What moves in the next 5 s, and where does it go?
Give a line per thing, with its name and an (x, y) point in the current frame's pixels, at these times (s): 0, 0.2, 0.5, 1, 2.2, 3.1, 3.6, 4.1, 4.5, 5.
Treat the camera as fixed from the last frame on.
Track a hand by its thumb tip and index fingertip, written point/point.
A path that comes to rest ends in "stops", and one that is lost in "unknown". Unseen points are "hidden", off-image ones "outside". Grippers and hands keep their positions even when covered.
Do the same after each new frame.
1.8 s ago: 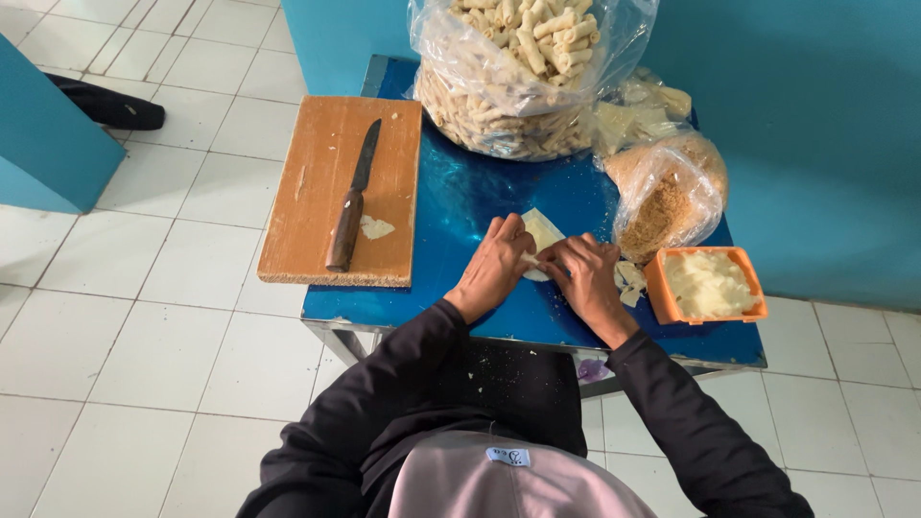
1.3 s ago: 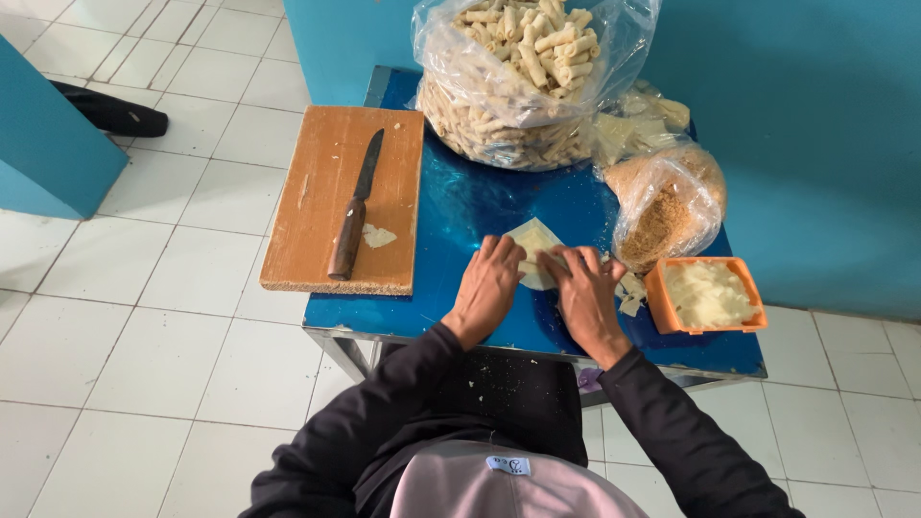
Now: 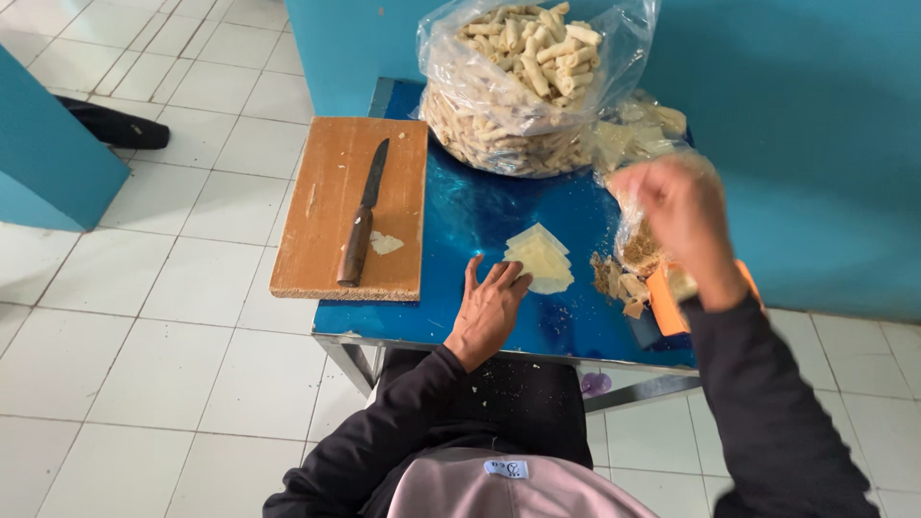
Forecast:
left hand: (517, 292)/(528, 275) (514, 292)/(526, 276) (515, 283)/(526, 266) (547, 288)/(535, 290) (536, 305)/(544, 278) (517, 284)/(500, 260) (524, 283)/(520, 263) stops
right hand: (633, 185)/(624, 183) (638, 287)/(621, 286) (624, 287)/(626, 284) (564, 287)/(566, 272) (566, 277)/(559, 273) (612, 233)/(609, 238) (553, 281)/(537, 270) (572, 264)/(574, 256) (658, 237)/(657, 249) (553, 275)/(540, 275)

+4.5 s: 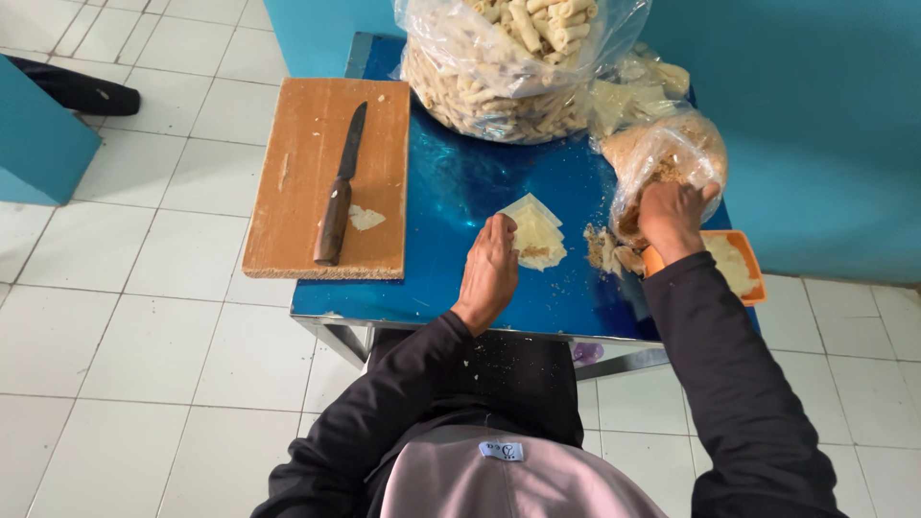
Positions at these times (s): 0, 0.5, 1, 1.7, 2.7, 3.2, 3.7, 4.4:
left hand: (512, 250)/(511, 229) (512, 250)/(512, 228) (514, 245)/(517, 231) (512, 248)/(518, 229) (528, 271)/(531, 238) (525, 239)/(525, 242) (526, 261)/(524, 248) (525, 238)/(521, 234)
right hand: (655, 204)/(654, 217) (545, 245)/(532, 246) (574, 236)/(572, 235) (558, 251)/(572, 253) (552, 263)/(548, 256) (544, 239)/(547, 238) (537, 252)/(538, 246) (534, 247)/(541, 238)

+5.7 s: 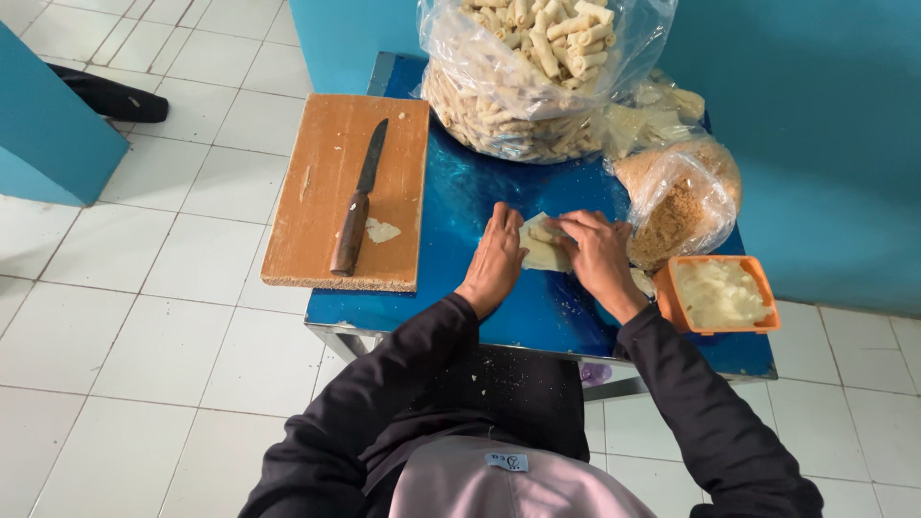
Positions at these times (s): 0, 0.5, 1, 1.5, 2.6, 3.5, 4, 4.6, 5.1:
pale spring roll wrapper: (544, 235) (581, 197) hidden hidden hidden hidden hidden hidden hidden
left hand: (524, 252)/(521, 220) (527, 249)/(525, 222) (521, 258)/(509, 237) (514, 248)/(512, 240) (528, 246)/(531, 224) (538, 275)/(538, 253) (528, 240)/(534, 241) (531, 246)/(531, 246) (535, 240)/(529, 239)
right hand: (557, 242)/(549, 227) (600, 192)/(584, 185) (672, 182)/(665, 186) (666, 207)/(666, 214) (575, 260)/(580, 258) (554, 259)/(555, 254) (553, 246)/(552, 245) (544, 258)/(548, 251) (545, 251)/(550, 246)

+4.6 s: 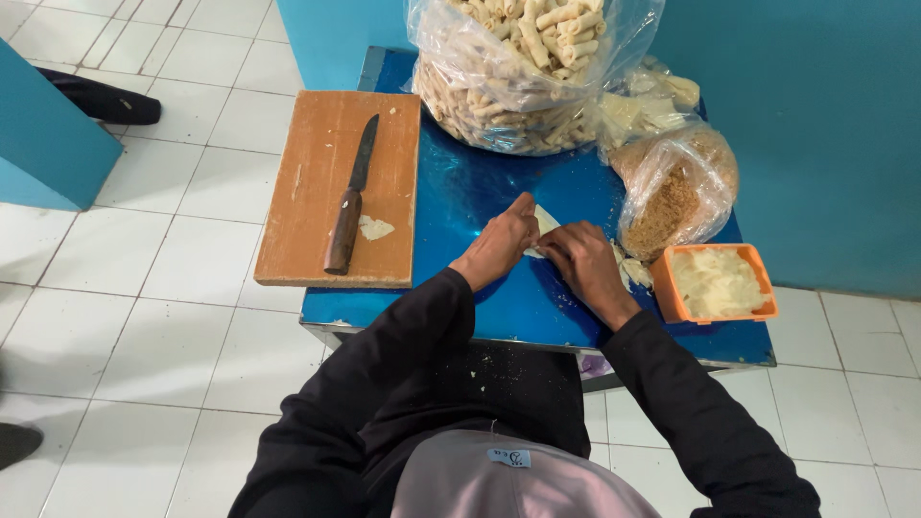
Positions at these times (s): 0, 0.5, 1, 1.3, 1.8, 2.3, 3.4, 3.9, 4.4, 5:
pale spring roll wrapper: (540, 237) (541, 238) (535, 222) (540, 216) (612, 124) (624, 9) hidden hidden hidden hidden
left hand: (528, 239)/(528, 239) (532, 233)/(526, 232) (523, 240)/(518, 217) (526, 242)/(516, 220) (526, 239)/(518, 221) (523, 238)/(519, 226) (521, 239)/(521, 231) (515, 238)/(518, 220) stops
right hand: (542, 250)/(546, 243) (542, 244)/(547, 238) (558, 238)/(544, 208) (552, 222)/(538, 187) (623, 136)/(612, 105) outside (655, 211)/(654, 219) (554, 224)/(551, 223) (552, 239)/(555, 234) (561, 239)/(572, 235)

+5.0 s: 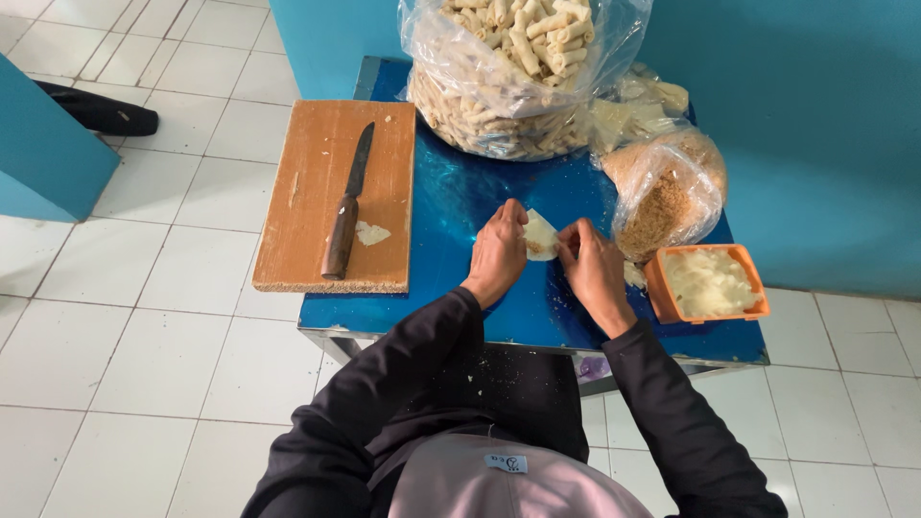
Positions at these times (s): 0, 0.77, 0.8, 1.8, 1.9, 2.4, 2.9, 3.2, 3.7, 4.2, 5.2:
left hand: (517, 234)/(520, 220) (535, 268)/(536, 242) (535, 268)/(536, 241) (528, 231)/(530, 231) (526, 232)/(529, 232) (528, 252)/(529, 238) (526, 234)/(529, 233) (533, 241)/(531, 232) (532, 230)/(527, 231) stops
right hand: (557, 243)/(567, 239) (549, 255)/(550, 243) (548, 257)/(550, 243) (552, 236)/(551, 235) (553, 242)/(548, 238) (542, 248)/(546, 236) stops

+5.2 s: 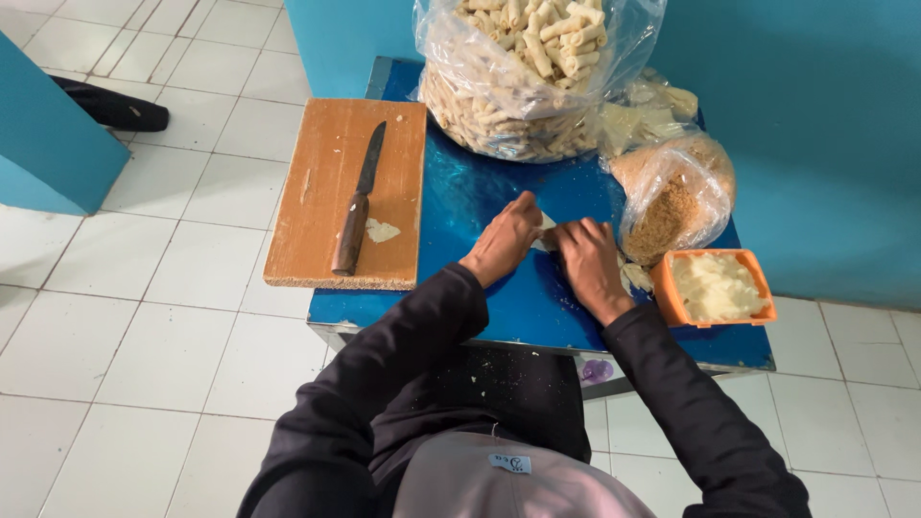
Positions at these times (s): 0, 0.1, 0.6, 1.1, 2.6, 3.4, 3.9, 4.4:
pale spring roll wrapper: (544, 232) (542, 228) (543, 218) (588, 202) hidden hidden hidden hidden
pale spring roll wrapper: hidden hidden (547, 235) (547, 235) (518, 269) stops
left hand: (536, 231)/(535, 226) (525, 230)/(528, 219) (525, 233)/(517, 215) (526, 217)/(529, 212) (495, 263)/(489, 229) (504, 264)/(504, 231) (510, 269)/(507, 241) (514, 297)/(512, 265)
right hand: (553, 241)/(549, 233) (555, 245)/(550, 232) (554, 223)/(545, 196) (594, 193)/(578, 187) (545, 247)/(536, 248) (544, 269)/(548, 257) (533, 264)/(533, 257) (531, 275)/(531, 269)

